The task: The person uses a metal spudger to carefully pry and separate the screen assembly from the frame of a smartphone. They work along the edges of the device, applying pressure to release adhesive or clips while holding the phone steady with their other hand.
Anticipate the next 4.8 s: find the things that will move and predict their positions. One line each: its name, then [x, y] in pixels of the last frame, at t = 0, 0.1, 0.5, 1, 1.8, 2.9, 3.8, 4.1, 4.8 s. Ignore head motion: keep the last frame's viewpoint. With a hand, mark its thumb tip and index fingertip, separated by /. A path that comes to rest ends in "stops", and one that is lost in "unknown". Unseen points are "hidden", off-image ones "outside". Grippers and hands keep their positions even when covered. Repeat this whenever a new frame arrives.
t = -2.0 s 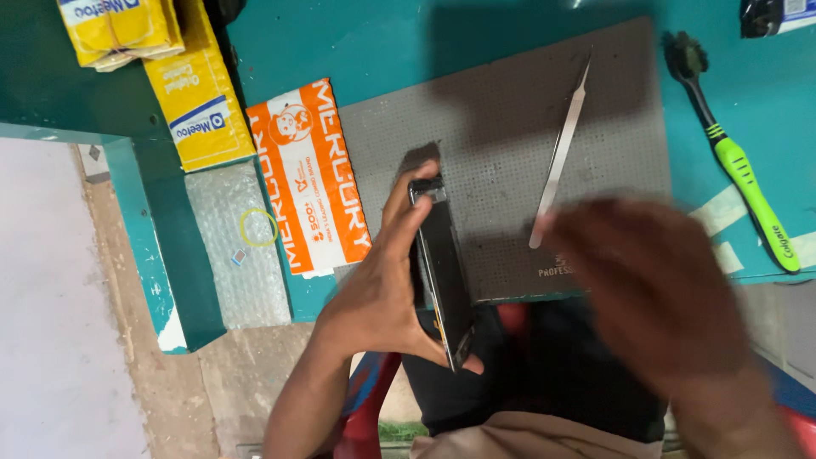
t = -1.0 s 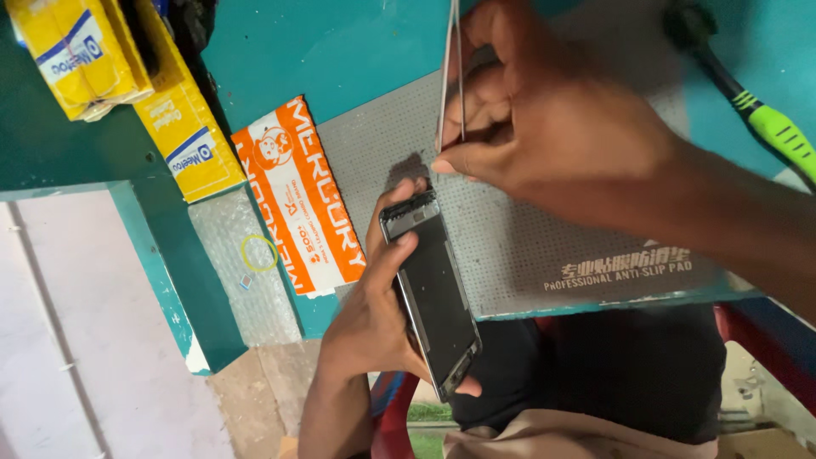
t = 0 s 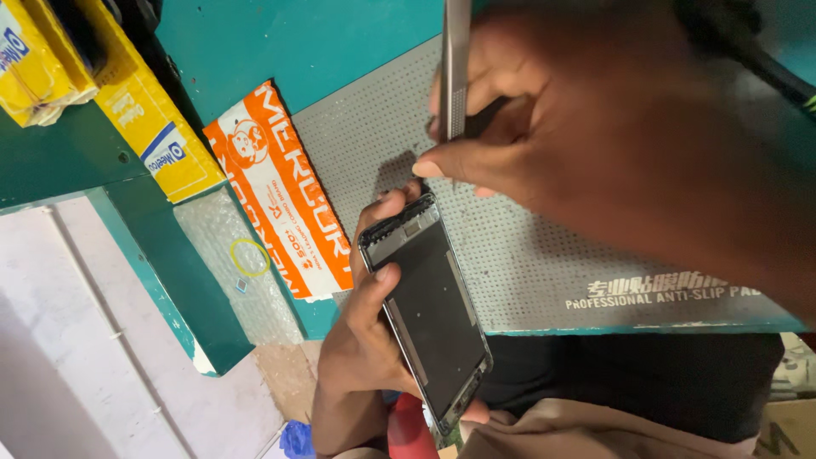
black smartphone: [425, 314] [426, 317] [423, 323] [430, 338] [435, 331] [428, 329] stops
metal tweezers: [455, 64] [475, 62] [492, 90] [460, 91] [445, 97] [439, 98] [435, 98] stops
left hand: [481, 418]/[385, 264] [482, 426]/[384, 271] [485, 428]/[374, 287] [488, 447]/[375, 303] [494, 446]/[390, 293] [490, 443]/[381, 293] [491, 438]/[379, 293] [479, 375]/[376, 290] [492, 432]/[377, 294]
right hand: [433, 173]/[454, 124] [431, 165]/[467, 114] [444, 195]/[456, 147] [445, 226]/[452, 165] [440, 227]/[456, 175] [432, 222]/[442, 164] [428, 220]/[437, 162] [423, 217]/[436, 159] [426, 226]/[438, 166]

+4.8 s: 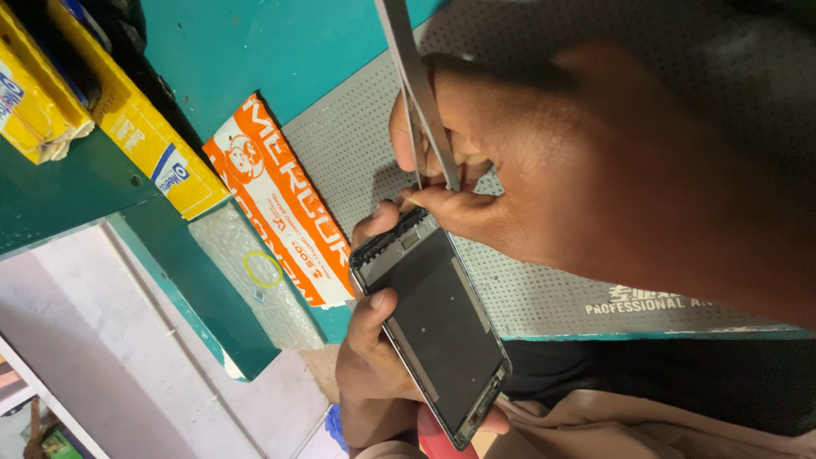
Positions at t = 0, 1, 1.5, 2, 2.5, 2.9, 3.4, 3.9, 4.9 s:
metal tweezers: [417, 92] [424, 95] [403, 99] [415, 98] [427, 96] [412, 98] [424, 98] [420, 99] [398, 101]
left hand: [507, 427]/[376, 301] [504, 408]/[383, 303] [478, 348]/[392, 301] [457, 338]/[382, 271] [385, 294]/[394, 210] [384, 292]/[395, 208] [401, 303]/[396, 229] [395, 293]/[399, 212] [426, 314]/[397, 300]
right hand: [424, 227]/[430, 164] [423, 226]/[435, 165] [418, 230]/[434, 164] [431, 225]/[440, 166] [431, 229]/[436, 158] [430, 226]/[448, 169] [433, 229]/[440, 160] [432, 227]/[441, 166] [420, 222]/[437, 168]

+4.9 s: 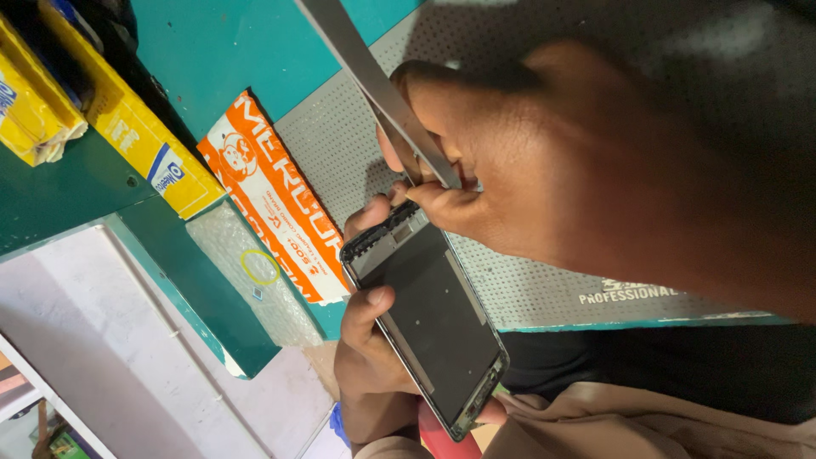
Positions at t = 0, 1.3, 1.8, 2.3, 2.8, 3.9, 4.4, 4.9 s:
black smartphone: [425, 319] [425, 296] [425, 293] [426, 289] [424, 279] [427, 288] stops
metal tweezers: [379, 92] [586, 314] [515, 306] [508, 288] [505, 290] [516, 301] [522, 301] [530, 305]
left hand: [418, 309]/[387, 296] [499, 405]/[374, 276] [378, 275]/[384, 196] [380, 273]/[383, 194] [476, 322]/[374, 233] [502, 350]/[387, 262] [498, 338]/[386, 258] [503, 349]/[383, 262]
right hand: [408, 217]/[423, 160] [556, 350]/[545, 265] [514, 361]/[512, 304] [495, 326]/[504, 285] [495, 302]/[493, 263] [492, 307]/[494, 278] [499, 306]/[500, 267] [504, 306]/[506, 263]

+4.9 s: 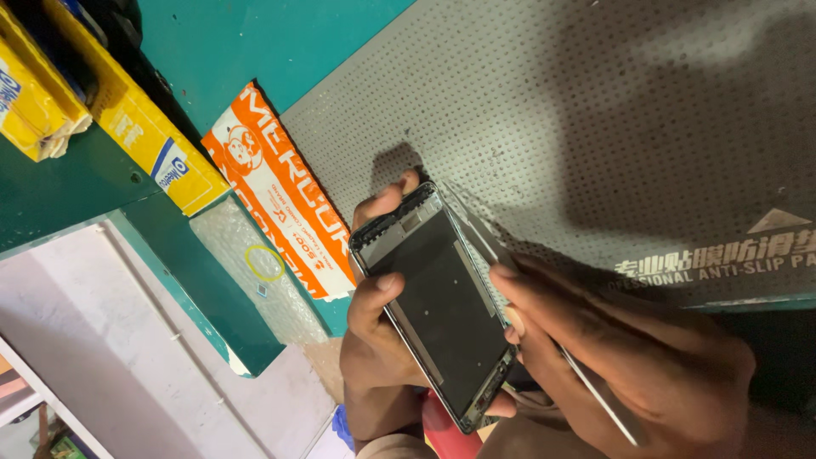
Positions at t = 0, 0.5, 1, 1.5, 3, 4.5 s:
metal tweezers: [539, 319] [540, 329] [544, 339] [542, 336] [545, 327] [545, 323]
left hand: [510, 363]/[387, 275] [504, 382]/[385, 281] [494, 343]/[387, 288] [505, 356]/[372, 284] [505, 410]/[366, 286] [501, 373]/[371, 278]
right hand: [512, 319]/[515, 276] [513, 333]/[513, 293] [511, 346]/[513, 296] [503, 363]/[516, 323] [515, 349]/[513, 292] [522, 345]/[509, 288]

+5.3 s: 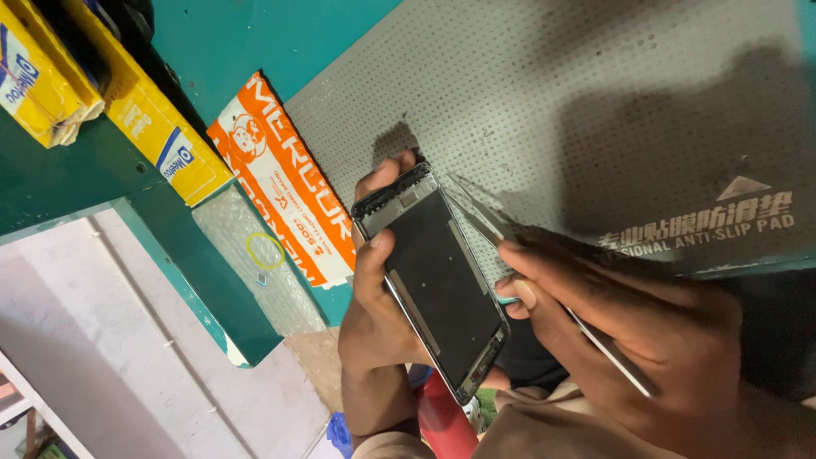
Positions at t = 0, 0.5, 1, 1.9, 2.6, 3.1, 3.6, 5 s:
metal tweezers: [544, 286] [540, 283] [526, 272] [532, 278] [526, 288] [534, 286] [537, 281] [541, 286]
left hand: [503, 355]/[379, 236] [499, 370]/[377, 233] [502, 376]/[376, 234] [506, 378]/[377, 235] [513, 389]/[380, 238] [513, 392]/[382, 242] [506, 394]/[372, 241] [499, 369]/[375, 240]
right hand: [523, 305]/[515, 251] [513, 303]/[510, 246] [507, 293]/[498, 234] [507, 291]/[500, 236] [504, 295]/[502, 243] [518, 304]/[504, 241] [528, 303]/[512, 244] [526, 305]/[513, 243]

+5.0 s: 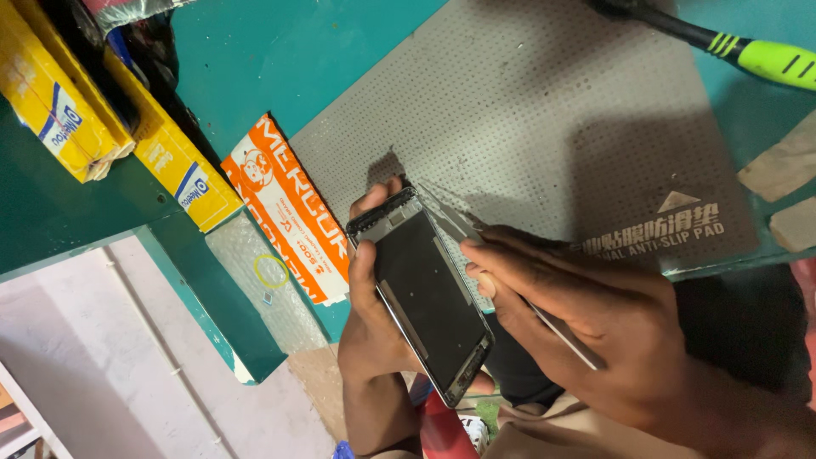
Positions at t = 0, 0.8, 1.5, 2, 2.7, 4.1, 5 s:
left hand: [483, 368]/[360, 243] [483, 352]/[361, 243] [481, 371]/[355, 247] [481, 354]/[356, 241] [479, 346]/[357, 244] [484, 344]/[359, 243] [479, 359]/[358, 245]

